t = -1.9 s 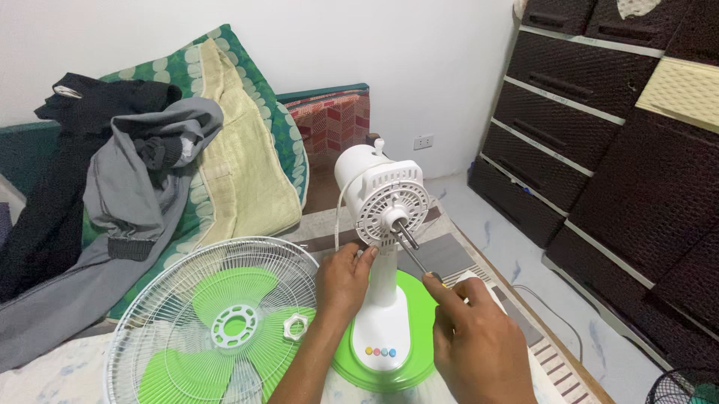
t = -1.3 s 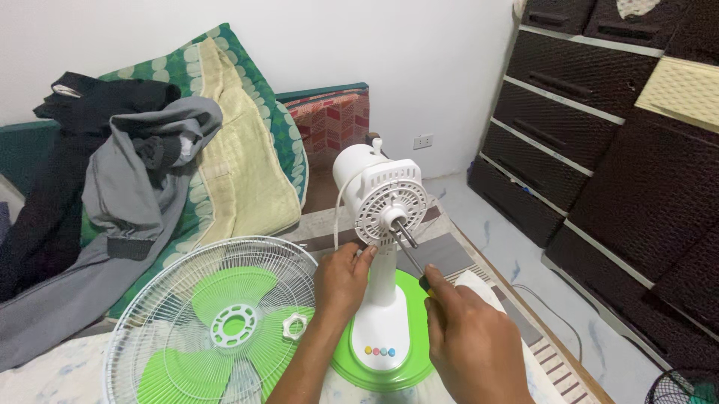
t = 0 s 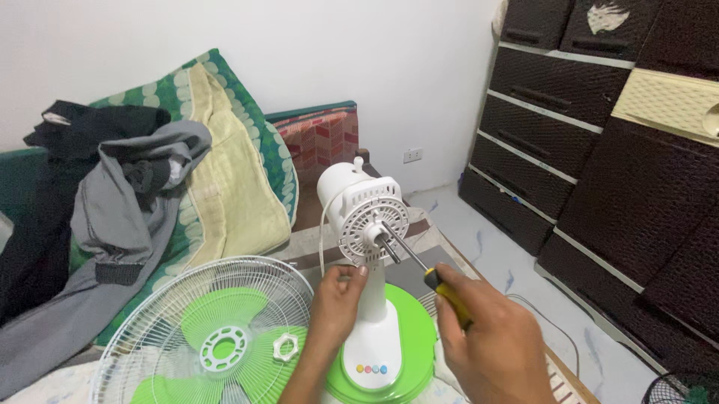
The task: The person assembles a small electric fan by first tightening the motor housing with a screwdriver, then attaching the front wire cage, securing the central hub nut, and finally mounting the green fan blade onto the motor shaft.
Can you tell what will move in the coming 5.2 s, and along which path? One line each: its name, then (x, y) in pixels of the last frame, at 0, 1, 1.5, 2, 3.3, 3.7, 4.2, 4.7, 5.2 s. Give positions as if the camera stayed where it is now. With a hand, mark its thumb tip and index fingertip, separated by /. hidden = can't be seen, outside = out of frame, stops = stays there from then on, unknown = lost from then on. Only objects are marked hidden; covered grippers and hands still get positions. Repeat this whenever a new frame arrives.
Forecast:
yellow and black screwdriver: (434, 278) (419, 264) (421, 262) (419, 261) (419, 254) (419, 261) (450, 283) (454, 309) (459, 307)
left hand: (363, 269)/(359, 277) (370, 262)/(353, 278) (361, 261)/(353, 270) (363, 262)/(347, 275) (365, 209)/(358, 196) (355, 210)/(338, 191) (358, 282)/(362, 279) (386, 255)/(390, 260) (387, 253)/(394, 247)
right hand: (438, 301)/(441, 268) (423, 286)/(423, 249) (428, 277)/(431, 261) (425, 284)/(423, 250) (421, 264)/(425, 241) (431, 270)/(428, 256) (456, 296)/(454, 275) (458, 322)/(454, 302) (465, 322)/(463, 300)

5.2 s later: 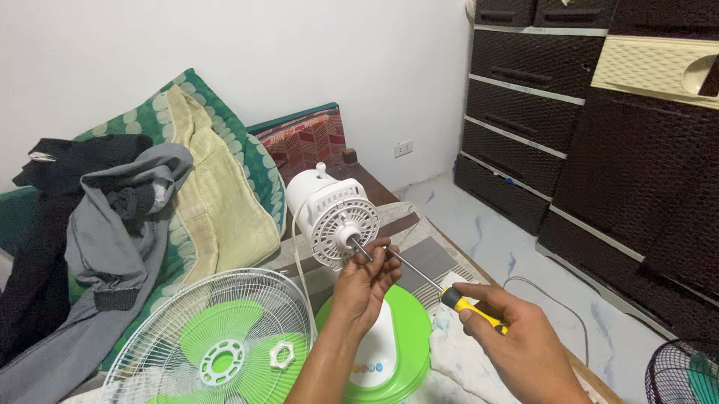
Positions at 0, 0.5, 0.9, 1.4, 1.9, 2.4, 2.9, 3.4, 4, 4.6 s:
yellow and black screwdriver: (452, 297) (453, 298) (460, 301) (429, 282) (417, 270) (413, 260) (412, 259) (411, 251) (411, 254) (420, 258)
left hand: (379, 251)/(385, 245) (382, 254)/(386, 247) (381, 257)/(386, 255) (367, 238)/(375, 229) (369, 238)/(376, 224) (376, 238)/(387, 225) (389, 243)/(392, 241) (392, 247)/(405, 233) (394, 243)/(418, 241) (351, 213)/(319, 164)
right hand: (458, 311)/(456, 289) (460, 311)/(457, 282) (465, 315)/(460, 292) (435, 295)/(438, 273) (425, 287)/(426, 263) (426, 286)/(417, 258) (423, 304)/(426, 243) (430, 283)/(446, 256) (430, 287)/(444, 256) (435, 292)/(449, 258)

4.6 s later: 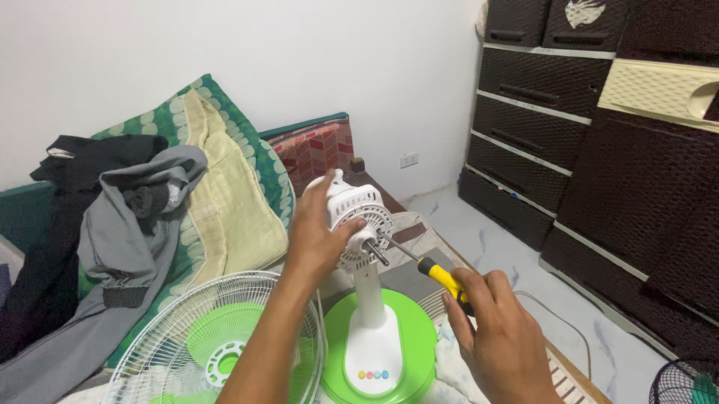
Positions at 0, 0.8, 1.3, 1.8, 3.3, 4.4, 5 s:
yellow and black screwdriver: (428, 267) (427, 270) (427, 267) (432, 267) (415, 278) (422, 277) (423, 279)
left hand: (360, 220)/(332, 171) (352, 224)/(345, 191) (354, 224)/(346, 190) (356, 224)/(346, 189) (358, 223)/(350, 191) stops
right hand: (442, 302)/(457, 268) (441, 308)/(455, 275) (448, 303)/(455, 275) (455, 290)/(471, 286) (418, 302)/(430, 285) (425, 289)/(432, 280) (432, 296)/(427, 289)

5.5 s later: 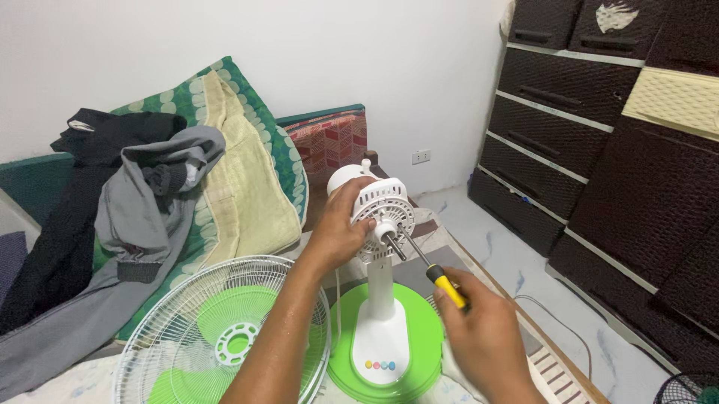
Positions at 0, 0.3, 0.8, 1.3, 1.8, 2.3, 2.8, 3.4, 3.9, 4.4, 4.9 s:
yellow and black screwdriver: (436, 274) (440, 277) (427, 268) (424, 265) (420, 265) (423, 281) (411, 293) (412, 285) (401, 283) (402, 287) (431, 306)
left hand: (371, 225)/(369, 181) (371, 225)/(369, 181) (374, 228)/(372, 182) (374, 227)/(371, 180) (376, 225)/(374, 180) (368, 233)/(375, 176) (358, 242)/(379, 180) (363, 242)/(378, 179) (370, 240)/(376, 178) (365, 238)/(374, 178) (359, 256)/(317, 236)
right hand: (440, 299)/(447, 280) (448, 296)/(453, 278) (431, 288)/(439, 261) (425, 281)/(430, 262) (419, 278)/(426, 255) (427, 295)/(428, 270) (415, 308)/(421, 285) (419, 315)/(405, 275) (408, 310)/(402, 279) (400, 306)/(408, 280) (434, 328)/(436, 294)

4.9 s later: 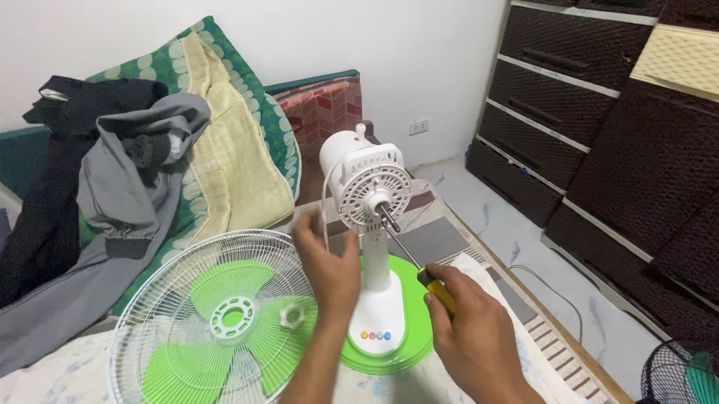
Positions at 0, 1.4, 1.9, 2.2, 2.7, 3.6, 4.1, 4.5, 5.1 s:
yellow and black screwdriver: (427, 277) (417, 266) (420, 256) (419, 257) (422, 263) (422, 261) stops
left hand: (354, 228)/(311, 208) (377, 225)/(366, 236) (374, 226)/(365, 225) (376, 226)/(367, 227) stops
right hand: (430, 298)/(432, 265) (417, 282)/(419, 251) (423, 286)/(419, 249) (431, 290)/(417, 249) (428, 277)/(428, 251) (425, 289)/(421, 254) stops

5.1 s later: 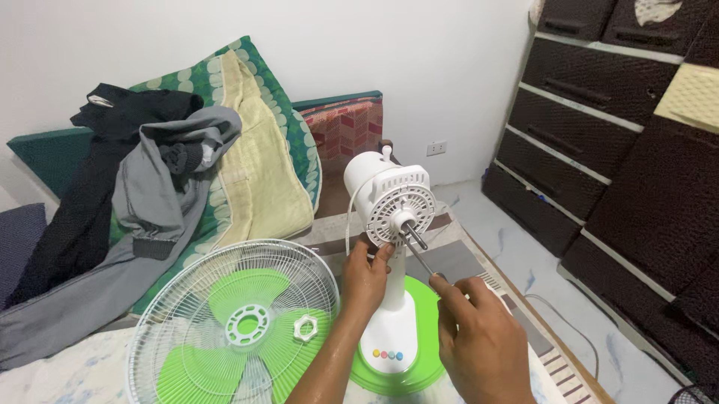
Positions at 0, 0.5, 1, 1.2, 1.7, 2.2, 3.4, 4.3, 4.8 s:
yellow and black screwdriver: (437, 279) (440, 280) (438, 280) (438, 279) (439, 279) (432, 275) (455, 273) (454, 262) (452, 260)
left hand: (390, 246)/(382, 249) (392, 245)/(383, 243) (391, 245)/(381, 243) (390, 245)/(382, 245) (390, 245)/(381, 242) (388, 243)/(379, 241) (389, 242)/(376, 195) (400, 242)/(405, 216) (400, 239)/(406, 216)
right hand: (441, 312)/(432, 276) (445, 309)/(436, 276) (442, 312)/(434, 276) (442, 312)/(434, 277) (442, 310)/(434, 276) (442, 307)/(425, 267) (458, 292)/(459, 259) (466, 293)/(452, 256) (453, 279)/(445, 246)

